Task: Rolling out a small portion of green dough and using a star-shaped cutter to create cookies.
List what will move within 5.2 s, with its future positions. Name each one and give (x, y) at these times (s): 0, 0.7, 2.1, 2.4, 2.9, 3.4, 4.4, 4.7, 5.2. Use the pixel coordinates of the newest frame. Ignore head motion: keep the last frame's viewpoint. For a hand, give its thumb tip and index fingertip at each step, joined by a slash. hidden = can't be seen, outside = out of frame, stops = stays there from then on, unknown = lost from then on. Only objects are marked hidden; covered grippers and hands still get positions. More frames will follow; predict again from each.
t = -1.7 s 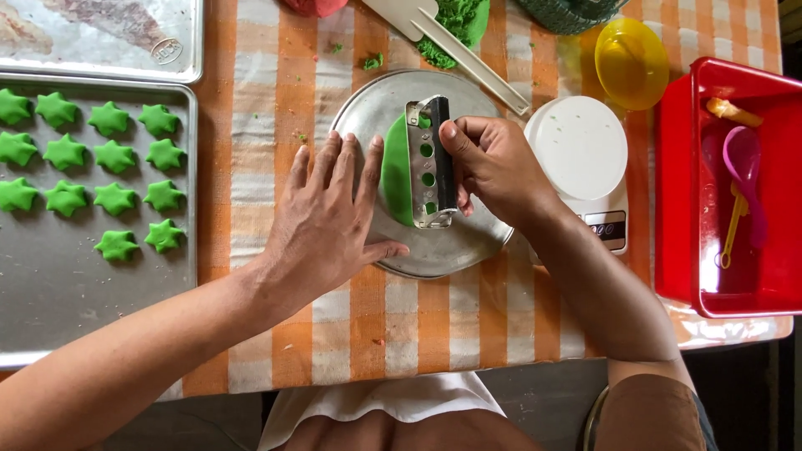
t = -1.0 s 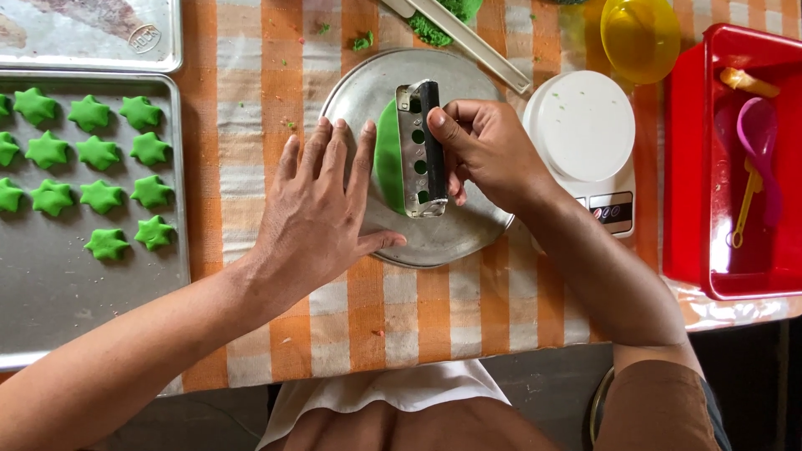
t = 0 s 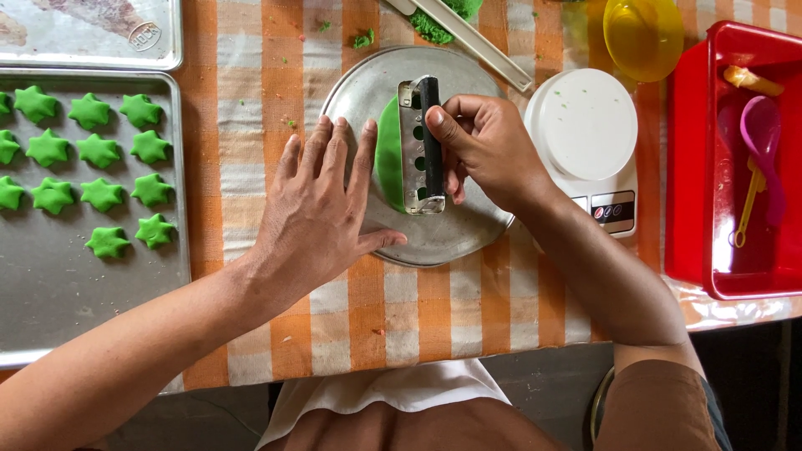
metal cookie cutter with black handle: (422, 145) (419, 146) (421, 163) stops
left hand: (408, 236)/(370, 124) (408, 237)/(370, 124) (400, 234)/(359, 135) (399, 235)/(357, 153) (396, 235)/(357, 150) (397, 237)/(353, 154) (398, 240)/(358, 147) stops
right hand: (425, 112)/(438, 146) (436, 102)/(455, 106) (330, 119)/(328, 33) (316, 142)/(322, 71) (312, 139)/(321, 77) (315, 134)/(325, 81) (324, 137)/(329, 48) (321, 128)/(329, 49) (323, 135)/(333, 51)

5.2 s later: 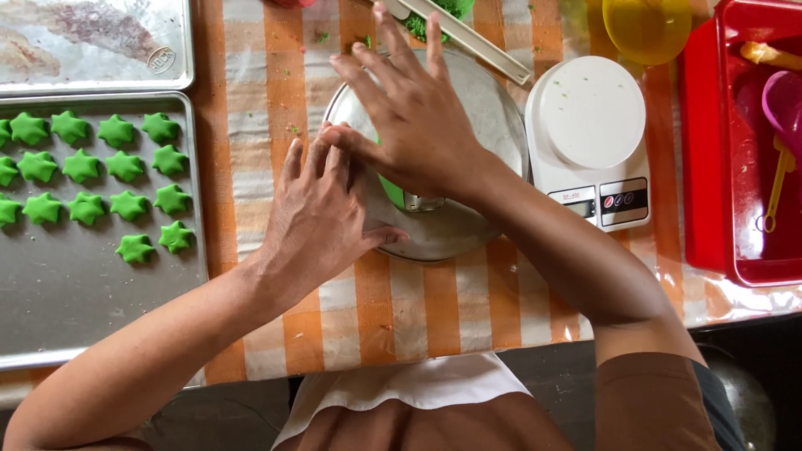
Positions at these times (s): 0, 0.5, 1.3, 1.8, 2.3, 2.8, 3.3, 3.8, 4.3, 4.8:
left hand: (405, 236)/(359, 150) (404, 238)/(356, 154) (407, 236)/(354, 153) (405, 237)/(357, 154) (404, 237)/(358, 151) (406, 236)/(356, 153) (404, 234)/(360, 154) (404, 234)/(357, 154) (406, 235)/(358, 148) (403, 236)/(357, 134)
right hand: (321, 139)/(330, 60) (321, 136)/(331, 62) (322, 134)/(337, 65) (324, 134)/(338, 67) (325, 134)/(338, 71) (326, 134)/(337, 74) (324, 133)/(338, 73) (325, 130)/(338, 72) (329, 130)/(338, 74) (355, 88)/(347, 66)

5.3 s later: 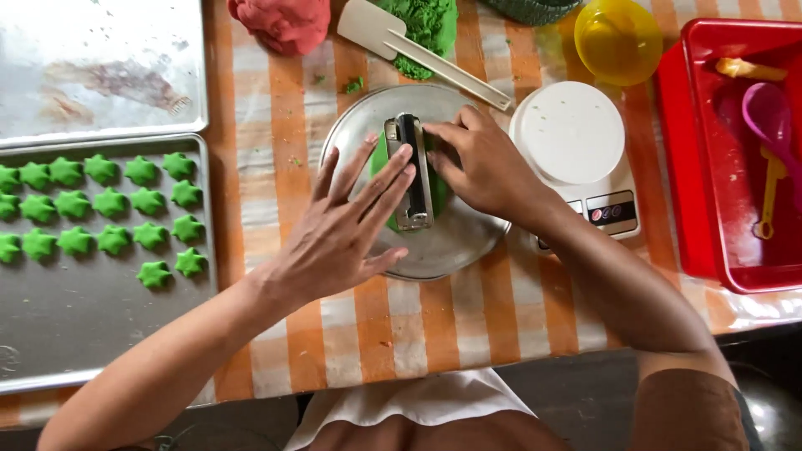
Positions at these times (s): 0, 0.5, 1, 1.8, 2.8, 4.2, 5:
metal cookie cutter with black handle: (410, 172) (414, 188) (413, 188) (413, 188) (412, 187) stops
flattened piece of green dough: (403, 175) (403, 175) (412, 194) (445, 187) (470, 256) (382, 186) (380, 184)
left hand: (409, 251)/(414, 171) (423, 278)/(421, 187) (423, 272)/(423, 187) (424, 272)/(423, 186) (425, 276)/(420, 188) (409, 261)/(387, 193) (360, 200)/(358, 187)
right hand: (429, 157)/(423, 122) (427, 164)/(426, 151) (425, 167)/(419, 141) (464, 177)/(440, 142) (507, 276)/(495, 271) (400, 222)/(391, 173) (399, 207)/(396, 143)

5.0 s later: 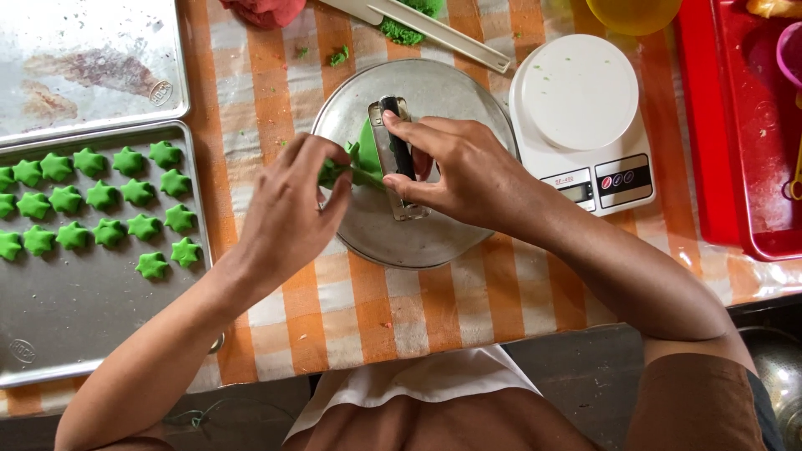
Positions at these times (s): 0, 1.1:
flattened piece of green dough: (355, 160) (303, 52)
left hand: (349, 179)/(346, 165) (306, 39)/(303, 51)

